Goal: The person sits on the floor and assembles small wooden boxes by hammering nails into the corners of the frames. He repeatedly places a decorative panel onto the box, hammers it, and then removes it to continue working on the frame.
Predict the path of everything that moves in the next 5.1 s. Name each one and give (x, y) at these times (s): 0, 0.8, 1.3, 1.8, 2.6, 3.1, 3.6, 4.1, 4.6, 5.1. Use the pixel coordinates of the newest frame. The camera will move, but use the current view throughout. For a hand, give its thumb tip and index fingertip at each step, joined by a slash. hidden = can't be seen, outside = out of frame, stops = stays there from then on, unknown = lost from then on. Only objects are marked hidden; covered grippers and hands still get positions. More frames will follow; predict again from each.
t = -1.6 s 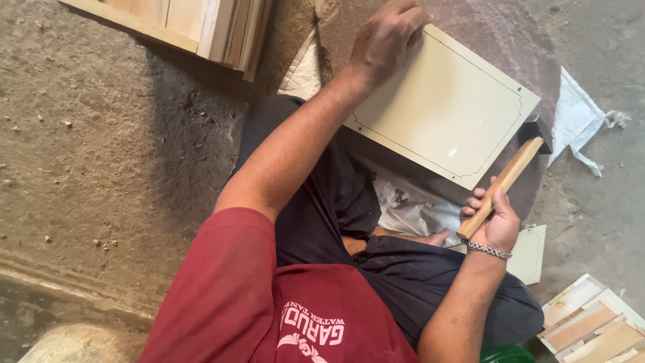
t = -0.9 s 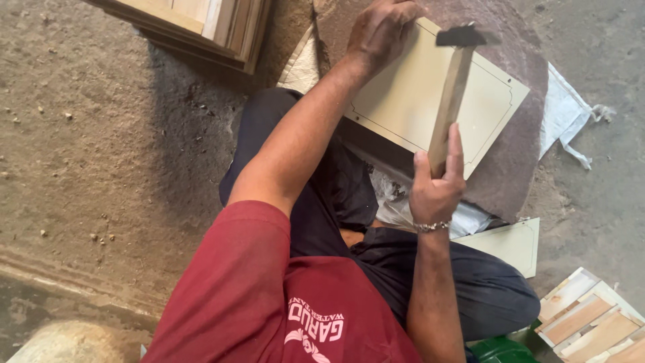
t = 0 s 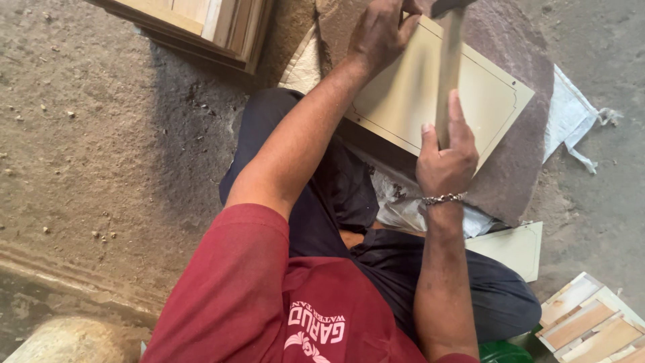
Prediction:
wooden-handled hammer: (450, 63) (441, 69) (454, 62) (581, 178) (481, 66) (422, 212) (443, 209) (456, 234) (401, 251) (500, 208)
wooden box with cream panel top: (438, 99) (439, 98) (432, 94) (436, 97) (435, 94) (432, 95) (429, 97) (469, 105) (508, 150) (471, 116)
left hand: (418, 14)/(415, 8) (416, 14)/(414, 7) (396, 8)/(398, 4) (398, 9)/(402, 16) (398, 13)/(398, 19) unknown
right hand: (426, 127)/(457, 90) (420, 133)/(449, 95) (423, 127)/(457, 93) (533, 152)/(541, 144) (428, 129)/(462, 98) (397, 240)/(430, 215) (423, 232)/(452, 208) (431, 255)/(464, 232) (383, 277)/(408, 243) (445, 273)/(486, 245)

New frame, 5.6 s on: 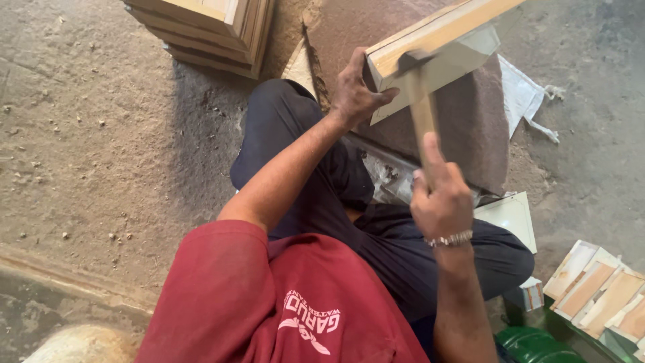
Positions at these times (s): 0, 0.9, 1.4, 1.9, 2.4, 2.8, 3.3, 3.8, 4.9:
wooden-handled hammer: (423, 113) (493, 209) (469, 193) (463, 175) (467, 182) (468, 186) (468, 180) (463, 173) (513, 135)
wooden box with cream panel top: (435, 55) (448, 85) (431, 86) (398, 96) stops
left hand: (399, 88)/(376, 56) (430, 133)/(430, 123) (405, 59)/(397, 6) (375, 91)/(357, 50) (382, 203)/(385, 201) (388, 206)/(390, 204) (412, 202)/(411, 196) (462, 82)/(460, 79) (466, 82)/(469, 81)
right hand: (421, 173)/(440, 131) (469, 211)/(496, 204) (447, 202)/(472, 193) (451, 185)/(467, 170) (453, 191)/(468, 178) (452, 194)/(468, 182) (452, 188)/(468, 176) (451, 181)/(464, 171) (470, 173)/(509, 158)

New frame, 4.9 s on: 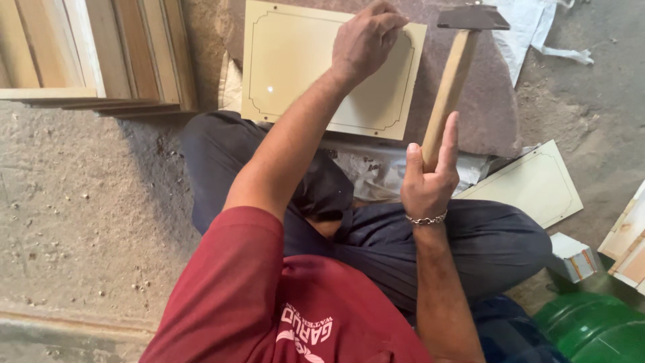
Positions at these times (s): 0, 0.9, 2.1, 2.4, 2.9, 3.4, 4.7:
wooden-handled hammer: (450, 86) (428, 69) (494, 71) (434, 65) (453, 133) (466, 153) (472, 144)
left hand: (395, 30)/(401, 26) (393, 29)/outside (380, 25)/outside (380, 28)/(377, 0) (407, 75)/(396, 67) (353, 181)/(350, 175) (389, 184)/(391, 178)
right hand: (412, 148)/(453, 115) (409, 132)/(435, 91) (429, 126)/(464, 103) (407, 132)/(431, 97) (422, 161)/(458, 133) (457, 156)/(480, 131) (453, 161)/(477, 136)

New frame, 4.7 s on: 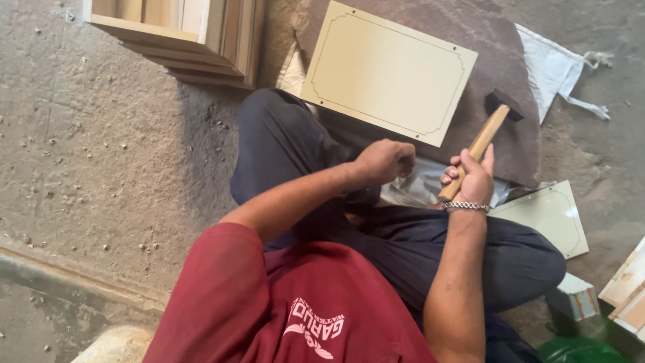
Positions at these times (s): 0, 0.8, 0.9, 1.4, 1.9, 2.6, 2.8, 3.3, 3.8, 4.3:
wooden-handled hammer: (482, 143) (475, 117) (481, 109) (387, 62) (355, 37) (353, 34) (351, 33) (346, 34) (364, 53) (343, 45)
left hand: (406, 168)/(407, 164) (338, 5)/outside (341, 7)/(344, 1) (339, 8)/(344, 9) (335, 7)/outside (338, 10)/(330, 1) (339, 10)/(330, 2) (335, 11)/(328, 2) (334, 19)/outside (326, 22)/(319, 6)
right hand: (465, 154)/(486, 140) (452, 136)/(484, 121) (448, 135)/(489, 118) (377, 122)/(399, 86) (359, 95)/(371, 55) (358, 91)/(366, 50) (357, 90)/(364, 47) (353, 90)/(360, 48) (367, 81)/(369, 65) (354, 97)/(359, 57)

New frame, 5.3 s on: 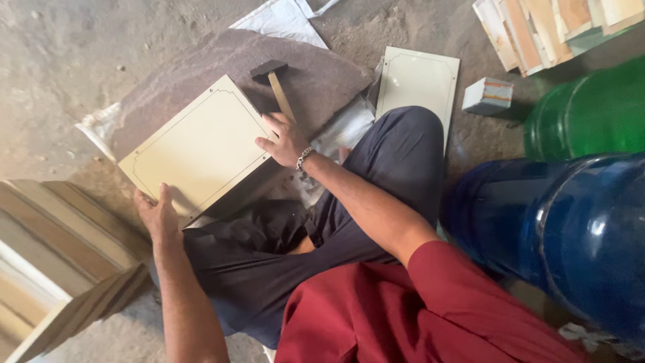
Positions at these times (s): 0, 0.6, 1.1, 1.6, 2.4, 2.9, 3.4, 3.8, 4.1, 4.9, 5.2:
wooden-handled hammer: (279, 96) (279, 96) (279, 96) (279, 96) (291, 88) (290, 82) (292, 66) (292, 67) (311, 61) (275, 55) outside
wooden box with cream panel top: (200, 151) (236, 167) outside hidden hidden hidden hidden hidden hidden hidden hidden
open wooden box frame: (25, 282) (25, 282) (25, 282) (14, 269) outside (23, 199) (185, 90) (199, 101) (203, 102) (148, 107) (148, 92)
left hand: (162, 187)/(146, 181) (170, 195)/(164, 179) (174, 194)/(173, 188) (191, 191)/(188, 185) (78, 222)/(55, 237) (96, 206)/(98, 217) (264, 119)/(254, 120) (243, 107)/(249, 97) (237, 94)/(241, 90) (175, 92)/(143, 61) (170, 92)/(138, 58)
right hand: (255, 140)/(264, 113) (276, 152)/(274, 135) outside unknown

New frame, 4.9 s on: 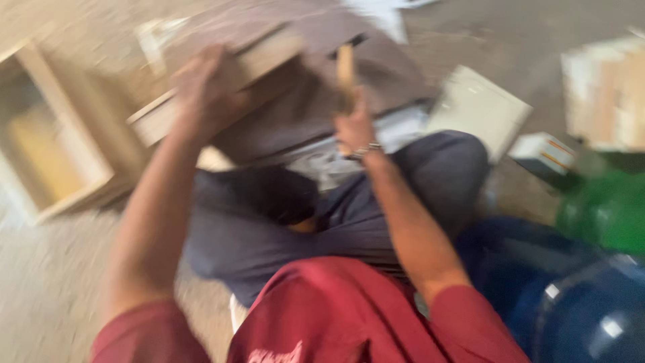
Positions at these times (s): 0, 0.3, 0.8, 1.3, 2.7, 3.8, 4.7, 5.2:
wooden-handled hammer: (347, 83) (394, 37) (345, 51) (361, 117) (249, 109) (359, 88) stops
open wooden box frame: (222, 89) (227, 77) (224, 83) (219, 78) (252, 50) (255, 85) (267, 90) (263, 97)
cream decorative panel: (479, 111) (479, 111) (479, 111) (479, 111) (479, 111) (479, 111) (479, 111) (509, 84)
left hand: (248, 85)/(233, 51) (244, 83)/(230, 48) (239, 84)/(228, 50) (236, 101)/(187, 51) (222, 95)/(197, 82) (254, 144)/(245, 125) (256, 141)/(256, 135) (266, 146)/(256, 131)
right hand: (340, 116)/(355, 89) (364, 107)/(397, 59) (336, 130)/(348, 87) (342, 160)/(366, 121) (266, 173)/(258, 137) (401, 98)/(416, 77) (458, 158)/(459, 154) (536, 118)/(535, 113)

